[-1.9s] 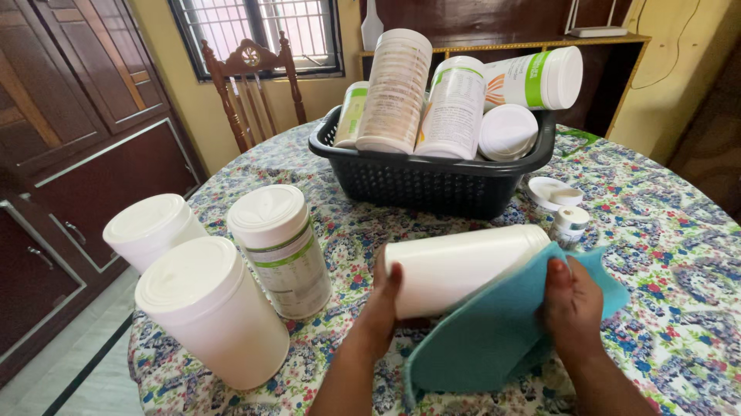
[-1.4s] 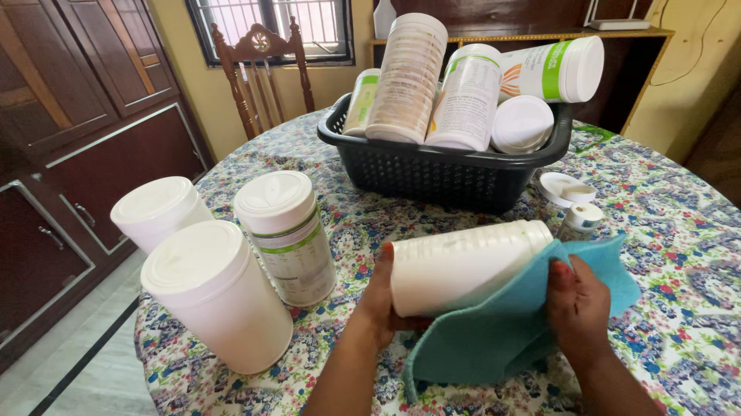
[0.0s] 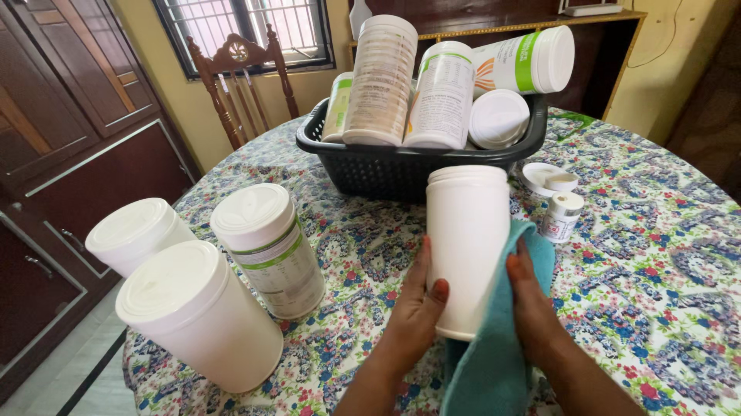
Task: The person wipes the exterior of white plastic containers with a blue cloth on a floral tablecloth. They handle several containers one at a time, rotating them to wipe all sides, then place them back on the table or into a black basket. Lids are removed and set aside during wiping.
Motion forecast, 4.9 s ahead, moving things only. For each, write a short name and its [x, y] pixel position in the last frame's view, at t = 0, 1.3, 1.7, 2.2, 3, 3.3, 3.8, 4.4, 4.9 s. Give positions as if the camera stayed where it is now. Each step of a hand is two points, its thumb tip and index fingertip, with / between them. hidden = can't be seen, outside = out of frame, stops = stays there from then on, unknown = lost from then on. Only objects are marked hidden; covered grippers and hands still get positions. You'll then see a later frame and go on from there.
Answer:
white plastic container: [468, 248] [458, 253] [454, 264] [501, 308] [433, 268] [493, 306] [470, 254] [458, 251] [458, 255]
blue cloth: [500, 335] [501, 328] [507, 315] [559, 323] [514, 301] [546, 313] [523, 335] [517, 337] [517, 342]
left hand: [445, 279]/[418, 240] [440, 280]/[397, 233] [431, 270]/[415, 235] [465, 301]/[459, 262] [432, 270]/[400, 247] [469, 296]/[444, 247] [424, 270]/[403, 234] [414, 263]/[408, 238] [423, 268]/[407, 240]
right hand: [516, 251]/[508, 233] [509, 263]/[496, 250] [480, 285]/[491, 234] [556, 238]/[515, 236] [462, 305]/[446, 266] [544, 253]/[550, 218] [511, 262]/[504, 232] [502, 272]/[499, 237] [508, 268]/[494, 234]

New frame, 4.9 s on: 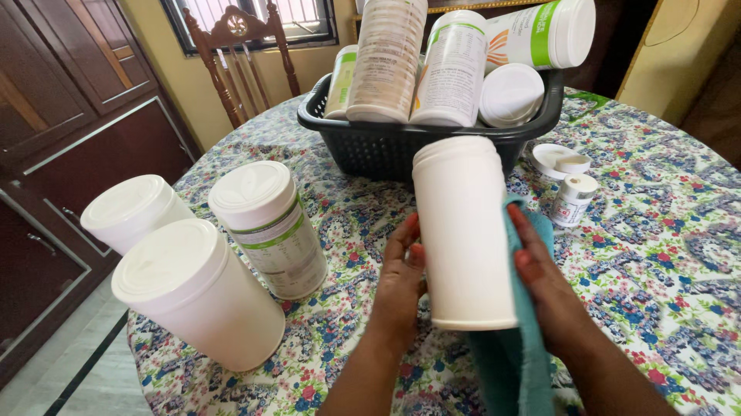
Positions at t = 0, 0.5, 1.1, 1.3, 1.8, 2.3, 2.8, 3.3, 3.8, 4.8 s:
white plastic container: [464, 235] [505, 287] [454, 259] [528, 301] [447, 258] [439, 232] [407, 236] [447, 257] [485, 282] [391, 212]
blue cloth: [523, 324] [563, 305] [519, 295] [599, 295] [528, 330] [514, 332] [487, 290] [541, 308] [558, 315] [628, 292]
left hand: [428, 248]/[411, 220] [494, 287]/[455, 243] [431, 251]/[424, 230] [463, 267]/[468, 238] [435, 258]/[407, 230] [459, 272]/[360, 235] [413, 247]/[368, 246] [408, 244]/[417, 230] [457, 271]/[436, 228] [433, 253]/[351, 211]
right hand: [516, 248]/[502, 214] [563, 227]/[559, 191] [508, 268]/[500, 220] [573, 236]/[544, 209] [494, 278]/[474, 258] [479, 298]/[460, 287] [462, 278]/[476, 239] [534, 243]/[513, 226] [536, 236]/[506, 224] [556, 279]/[571, 248]

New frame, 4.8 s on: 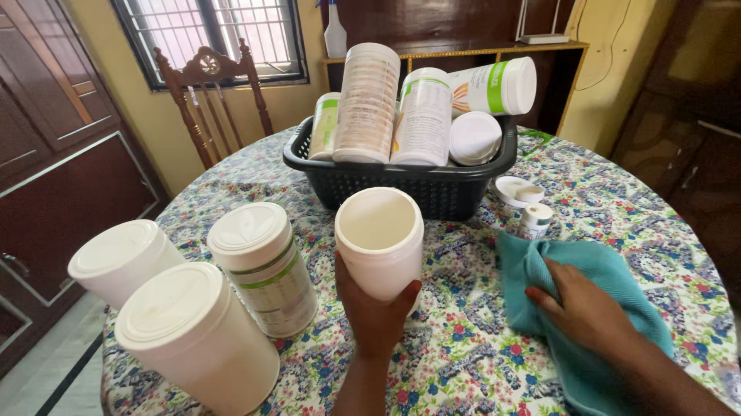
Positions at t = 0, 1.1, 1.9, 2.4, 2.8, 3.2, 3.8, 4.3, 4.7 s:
white plastic container: [380, 245] [379, 250] [389, 248] [389, 251] [392, 252] [408, 275] [409, 279] [407, 272] [400, 268]
blue cloth: [585, 306] [618, 314] stops
large white lid: [515, 192] [515, 192] [611, 147] [471, 300] [460, 308] [480, 275] [473, 280] [465, 269] [457, 261]
small white cap: [529, 194] [559, 184] [583, 202] stops
left hand: [420, 281]/[342, 245] [411, 278]/[350, 244] [421, 288]/[352, 250] [416, 294]/[347, 255] [409, 288]/[361, 248] [409, 311]/[406, 256] [409, 308]/[416, 262] [414, 300]/[408, 257] [410, 298]/[400, 255]
right hand: [525, 299]/[535, 270] [559, 194]/[563, 184] [629, 152]/[627, 149] [477, 262]/[472, 261] [455, 337]/[455, 269] [477, 306]/[484, 234] [477, 302]/[475, 243] [508, 259]/[479, 262] [516, 257]/[500, 231]

